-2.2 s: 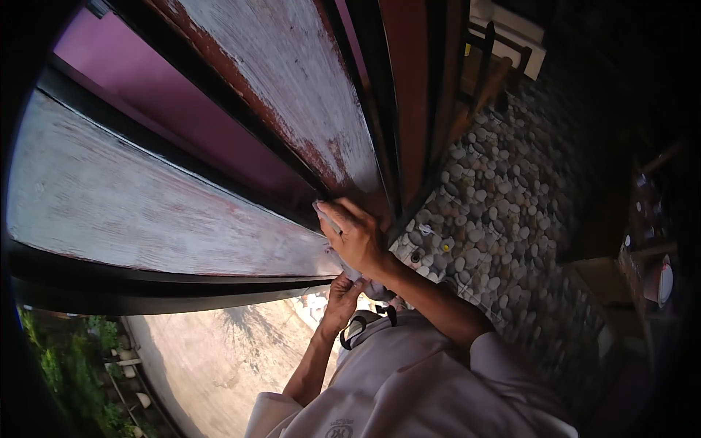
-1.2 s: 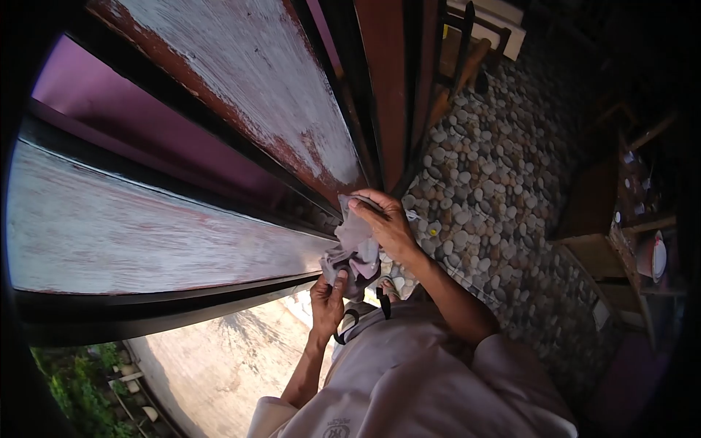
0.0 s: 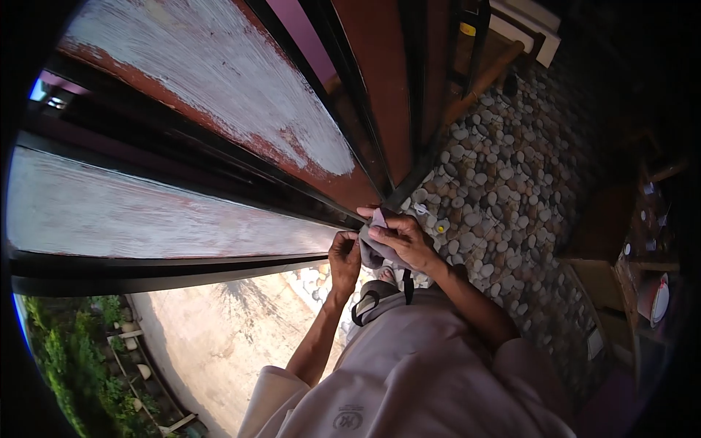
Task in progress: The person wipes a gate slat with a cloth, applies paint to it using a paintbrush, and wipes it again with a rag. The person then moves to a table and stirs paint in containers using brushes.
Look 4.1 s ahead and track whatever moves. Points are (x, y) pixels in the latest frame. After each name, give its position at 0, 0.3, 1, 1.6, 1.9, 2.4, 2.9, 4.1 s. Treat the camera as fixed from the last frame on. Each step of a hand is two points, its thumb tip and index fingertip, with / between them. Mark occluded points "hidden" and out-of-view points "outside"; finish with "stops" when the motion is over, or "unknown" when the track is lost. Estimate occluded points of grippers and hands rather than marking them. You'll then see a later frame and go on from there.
pale purple cloth rag: (376, 243) (323, 219) (292, 192) (290, 191) (306, 197) (365, 245) (369, 245) (405, 239)
left hand: (357, 236)/(358, 235) (315, 244)/(347, 229) (303, 286)/(316, 278) (310, 281)/(319, 276) (323, 277)/(324, 271) (350, 244)/(351, 232) (343, 252)/(352, 231) (367, 248)/(379, 232)
right hand: (372, 234)/(367, 232) (329, 233)/(324, 220) (296, 207)/(290, 202) (298, 205)/(289, 194) (316, 213)/(309, 198) (370, 214)/(365, 205) (418, 232)/(412, 222) (452, 217)/(452, 211)

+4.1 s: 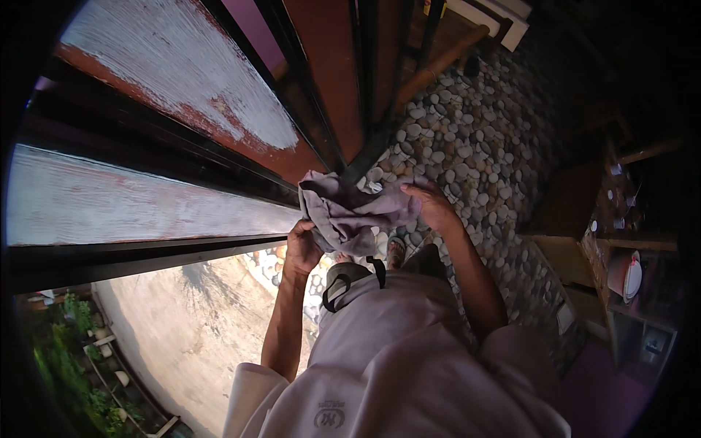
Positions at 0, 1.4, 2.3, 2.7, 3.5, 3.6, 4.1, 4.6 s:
pale purple cloth rag: (353, 212) (432, 148) (429, 158) (385, 179) (320, 192) (292, 195) (216, 153) (216, 153)
left hand: (312, 223)/(325, 206) (348, 177)/(357, 183) (362, 174)/(374, 172) (351, 152)/(384, 145) (310, 203)/(328, 191) (292, 213)/(313, 198) (255, 230)/(289, 214) (261, 228)/(289, 215)
right hand: (402, 188)/(403, 183) (506, 101)/(495, 90) (513, 102)/(507, 98) (417, 168)/(412, 147) (313, 183)/(316, 169) (289, 187)/(290, 167) (227, 172)/(211, 155) (234, 174)/(211, 156)

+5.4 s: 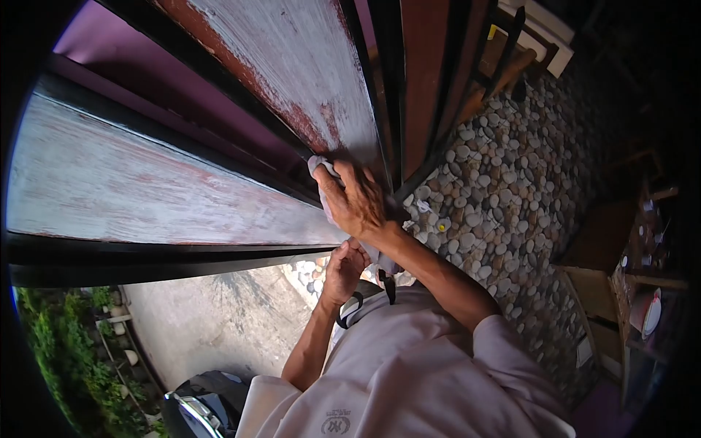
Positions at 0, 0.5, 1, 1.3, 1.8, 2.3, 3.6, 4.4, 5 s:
pale purple cloth rag: (321, 169) (317, 168) (312, 164) (325, 176) (323, 177) (359, 228) (324, 170) (499, 249) (532, 226)
left hand: (342, 241)/(373, 232) (342, 240)/(373, 233) (337, 241)/(371, 230) (345, 238)/(379, 236) (351, 244)/(379, 238) (320, 241)/(326, 233) (322, 292)/(323, 292) (333, 323)/(330, 328) (420, 323)/(416, 324)
right hand: (327, 189)/(314, 168) (325, 189)/(313, 167) (323, 186)/(309, 165) (333, 192)/(320, 175) (330, 191)/(326, 176) (350, 201)/(342, 199) (323, 185)/(313, 167) (514, 223)/(517, 215) (559, 209)/(560, 205)

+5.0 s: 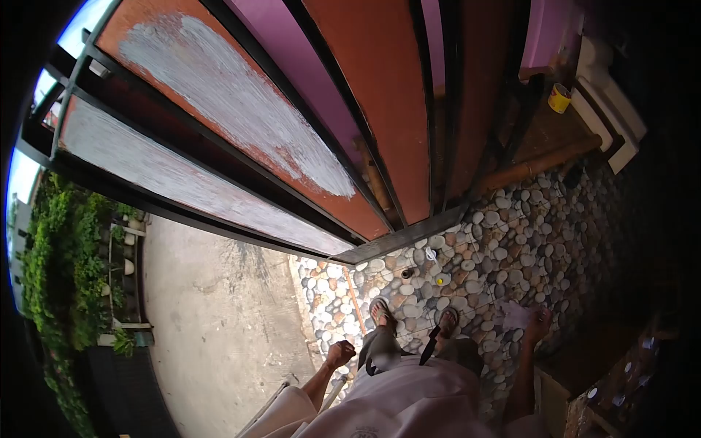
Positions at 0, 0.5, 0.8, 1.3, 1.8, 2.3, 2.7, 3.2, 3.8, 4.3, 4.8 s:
pale purple cloth rag: (517, 316) (505, 309) (492, 294) (492, 294) (492, 294) (492, 294) (492, 294) hidden hidden hidden hidden
white flat paintbrush: (432, 255) (432, 255) (432, 255) (432, 257) (442, 256) (449, 260) (431, 254) (375, 236) (359, 220) (351, 214) (360, 220)
small can of white paint: (429, 256) (429, 256) (429, 256) (429, 256) (430, 256) (433, 258) (423, 270) (388, 273) (386, 274) stops
left hand: (354, 351)/(351, 350) (380, 339)/(376, 338) (398, 315)/(395, 315) (429, 276)/(424, 271) (433, 262)/(425, 254) (436, 264)/(429, 256) (425, 277)/(418, 268) (392, 279)/(383, 272) (391, 281)/(381, 275) stops
right hand: (538, 311)/(543, 308) (509, 303)/(516, 300) (459, 292)/(463, 288) (435, 266)/(441, 261) (442, 265)/(442, 265) (453, 267)/(455, 264) (440, 262)/(440, 257) (387, 250)/(384, 251) (373, 242)/(375, 243) (359, 241)/(364, 239) (367, 245)/(370, 244)

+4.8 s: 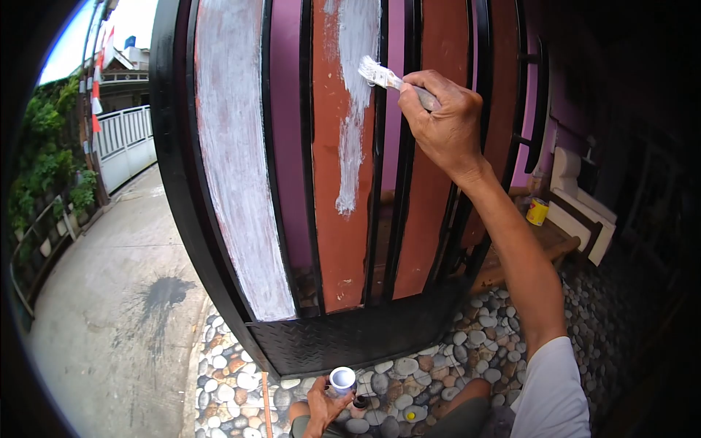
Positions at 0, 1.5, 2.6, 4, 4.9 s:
white flat paintbrush: (392, 81) (365, 79) (363, 143) (424, 352) (620, 340)
small can of white paint: (342, 381) (344, 380) (350, 385) (380, 382) (569, 310)
left hand: (352, 392)/(334, 381) (356, 391)/(337, 379) (356, 397)/(338, 383) (387, 393)/(373, 379) (577, 323)/(571, 301)
right hand: (406, 94)/(409, 105) (371, 76)/(379, 77) (382, 167)/(383, 158) (448, 346)/(440, 350) (604, 374)/(595, 378)

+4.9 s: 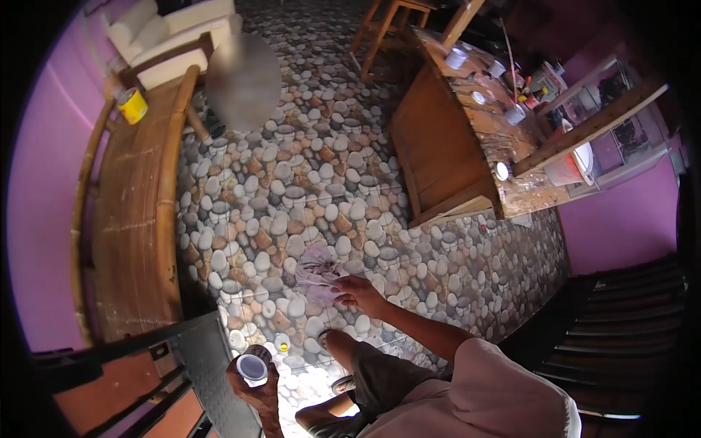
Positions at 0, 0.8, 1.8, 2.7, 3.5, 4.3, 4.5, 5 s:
white flat paintbrush: (324, 281) (501, 138) (533, 119) (532, 125) (532, 126) (532, 127) (531, 126) (529, 115)
small can of white paint: (253, 367) (465, 68) (502, 81) (512, 80) stops
long thin pink stirring brush: (510, 60) (510, 60) (510, 60) (520, 74) (507, 69) stops
left hand: (271, 366)/(244, 359) (460, 98)/(447, 77) (498, 93)/(494, 86) (529, 64)/(530, 62) (521, 61)/(518, 62) (520, 65)/(516, 63) (523, 66)/(520, 64) (521, 66)/(525, 66)
right hand: (340, 285)/(336, 283) (508, 157)/(505, 157) (529, 116)/(530, 121) (528, 122)/(528, 125) (528, 123)/(527, 127) (528, 124)/(526, 128) (527, 123)/(526, 127) (526, 114)/(525, 118)

